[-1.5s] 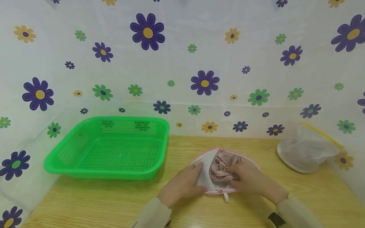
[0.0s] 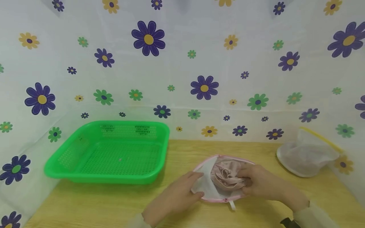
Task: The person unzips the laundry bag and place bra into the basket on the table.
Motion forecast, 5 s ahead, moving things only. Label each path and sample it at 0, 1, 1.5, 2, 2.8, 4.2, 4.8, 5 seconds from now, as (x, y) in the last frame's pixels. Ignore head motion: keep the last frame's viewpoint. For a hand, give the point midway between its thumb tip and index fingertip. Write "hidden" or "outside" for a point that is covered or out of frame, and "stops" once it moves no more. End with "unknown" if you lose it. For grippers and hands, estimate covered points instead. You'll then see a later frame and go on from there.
white mesh laundry bag with pink trim: (217, 179) (217, 169) (223, 162) (225, 161) (233, 159) (229, 156) (210, 151) (210, 151)
beige-pink bra: (228, 175) (233, 166) (237, 159) (239, 156) (246, 156) (251, 148) (256, 143) (254, 145)
left hand: (197, 179) (140, 175) stops
right hand: (230, 182) (235, 172) (239, 161) (242, 155) (253, 147) (257, 143) stops

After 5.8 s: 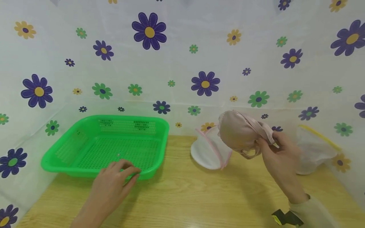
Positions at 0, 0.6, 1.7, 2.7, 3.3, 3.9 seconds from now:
beige-pink bra: (242, 132) (219, 127) (178, 124) (146, 140) (140, 157) (140, 159)
left hand: (137, 171) (135, 171) (123, 168) stops
right hand: (250, 135) (228, 129) (187, 122) (159, 135) (150, 145) (146, 155)

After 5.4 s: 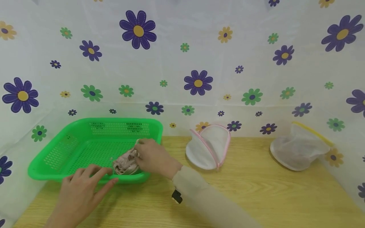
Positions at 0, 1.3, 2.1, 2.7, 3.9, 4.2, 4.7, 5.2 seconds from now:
white mesh laundry bag with pink trim: (208, 147) (208, 147) (209, 145) (222, 149) stops
beige-pink bra: (128, 162) (131, 155) stops
white mesh laundry bag with yellow trim: (299, 147) (299, 147) (299, 147) (299, 147) (290, 151) (297, 149) (296, 150) (295, 154)
right hand: (136, 153) (135, 163) (204, 162) (215, 167) (279, 142) (271, 149) (274, 159) (274, 166)

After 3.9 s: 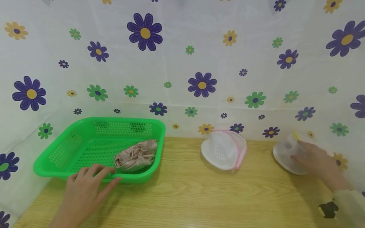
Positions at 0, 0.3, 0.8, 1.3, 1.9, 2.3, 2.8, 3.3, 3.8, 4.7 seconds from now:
white mesh laundry bag with yellow trim: (293, 154) (300, 153) (299, 154) (298, 158) (289, 164) (281, 171) (268, 177) (254, 182) (232, 186) (197, 180)
left hand: (116, 171) (116, 172) (117, 171) (117, 171) (117, 171) (117, 171) (117, 171) (117, 171) (117, 171) (126, 175)
right hand: (282, 145) (273, 152) (276, 162) (276, 169) (275, 180) (269, 185) (253, 191) (236, 196) (220, 203) (188, 192)

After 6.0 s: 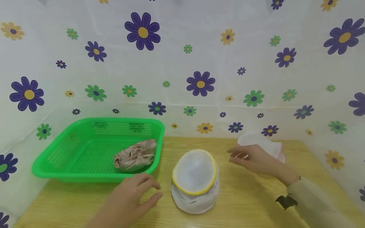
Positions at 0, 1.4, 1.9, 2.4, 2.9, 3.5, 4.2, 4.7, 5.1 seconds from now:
white mesh laundry bag with yellow trim: (195, 181) (199, 178) (202, 180) stops
left hand: (156, 187) (197, 196) (201, 170) (203, 163) (204, 164) (202, 164) (204, 176) (205, 177) unknown
right hand: (221, 154) (204, 150) (204, 152) (205, 149) (207, 150) (210, 152) (209, 158) stops

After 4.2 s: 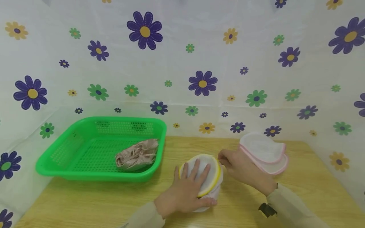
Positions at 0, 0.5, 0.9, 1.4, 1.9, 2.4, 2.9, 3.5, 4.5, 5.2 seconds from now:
right hand: (211, 158) (212, 158) (213, 157) (216, 159) (215, 160) (216, 162) (215, 162) (215, 163) (219, 162) (220, 164)

